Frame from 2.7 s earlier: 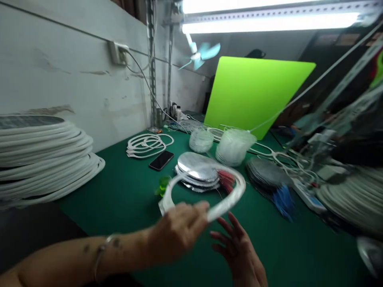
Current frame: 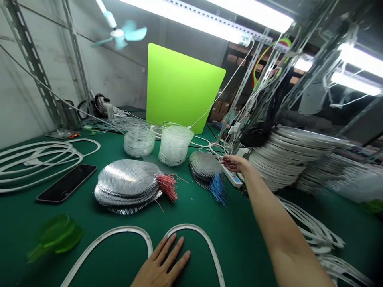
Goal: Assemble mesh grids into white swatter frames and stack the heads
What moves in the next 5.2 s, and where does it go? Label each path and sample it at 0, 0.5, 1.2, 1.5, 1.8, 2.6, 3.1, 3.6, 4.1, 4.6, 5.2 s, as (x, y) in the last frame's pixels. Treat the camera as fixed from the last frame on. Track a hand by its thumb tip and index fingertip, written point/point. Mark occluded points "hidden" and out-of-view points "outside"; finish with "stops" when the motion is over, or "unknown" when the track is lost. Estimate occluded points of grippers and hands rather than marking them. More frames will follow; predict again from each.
metal mesh with blue wire: (208, 162) (209, 159) outside outside (197, 282) outside (197, 286) (193, 283) (191, 282) stops
left hand: outside/(190, 253) (187, 209)/(185, 196) (158, 280)/(157, 264) (150, 274)/(151, 267) (152, 274)/(153, 266) (161, 250)/(164, 243) (161, 240)/(167, 236) (169, 264)/(179, 253) (169, 274)/(178, 259) outside outside
right hand: (220, 156)/(221, 157) (226, 195)/(233, 205) outside outside outside outside outside outside outside outside outside

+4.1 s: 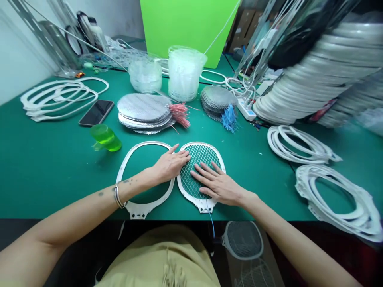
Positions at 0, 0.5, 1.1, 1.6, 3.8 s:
left hand: (186, 164)/(192, 159) (207, 230)/(214, 225) (198, 227)/(207, 221) (200, 231)/(209, 225) (190, 188)/(197, 177)
right hand: (202, 186)/(193, 170) (201, 193)/(192, 172) (201, 196)/(193, 173) (200, 201)/(194, 171) (206, 68)/(209, 74)

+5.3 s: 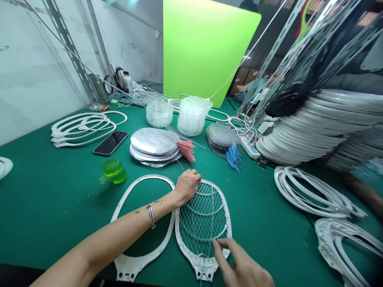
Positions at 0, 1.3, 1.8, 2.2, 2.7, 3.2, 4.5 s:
clear ribbed plastic spacer: (205, 217) (207, 220) (207, 221) (205, 220) (204, 215) (239, 210) (239, 210)
left hand: (199, 180)/(199, 183) (198, 178)/(199, 181) (199, 179)/(199, 180) (198, 178)/(199, 181) (198, 177)/(198, 175) (190, 250)/(196, 256) (193, 261)/(209, 265)
right hand: (220, 246)/(215, 246) (208, 179)/(207, 181) (206, 179)/(207, 181) (205, 178)/(208, 182) (222, 186)/(224, 184) (217, 284)/(206, 271) (207, 254)/(218, 258)

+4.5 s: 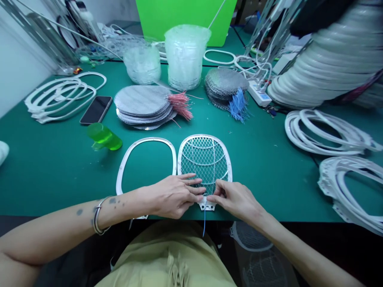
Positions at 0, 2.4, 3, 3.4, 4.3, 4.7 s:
metal mesh with blue wire: hidden (226, 84) (231, 76) (249, 26) (192, 165) (182, 167)
right hand: (208, 196)/(218, 198) (244, 81)/(250, 80) (249, 53)/(249, 59) (258, 37)/(257, 45) (184, 197)/(195, 181) (173, 190)/(186, 182)

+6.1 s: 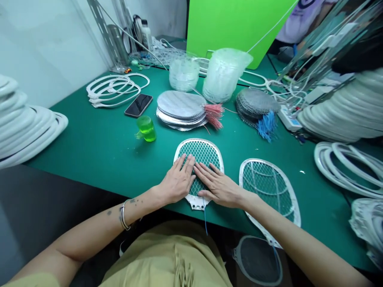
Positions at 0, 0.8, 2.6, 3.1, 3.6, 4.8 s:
clear ribbed plastic spacer: hidden hidden hidden (192, 61) (185, 62) (202, 170)
left hand: (195, 176)/(194, 158) (200, 228)/(209, 225) unknown
right hand: (198, 192)/(193, 168) (200, 201)/(190, 176) (187, 96)/(192, 98) (182, 58)/(188, 55) (197, 78)/(199, 73) (213, 185)/(208, 168)

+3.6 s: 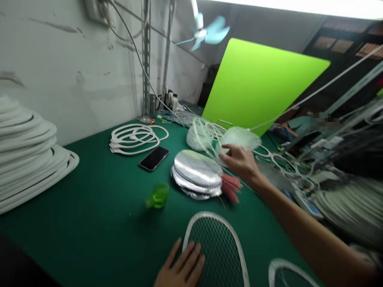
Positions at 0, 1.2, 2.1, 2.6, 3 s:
clear ribbed plastic spacer: (211, 140) (221, 275) (219, 274) (216, 276) (217, 277)
left hand: outside/(210, 264) (212, 211)/(213, 213) (212, 211)/(213, 214) stops
right hand: (221, 155)/(222, 149) outside/(229, 274) outside/(223, 278) outside/(219, 283) outside

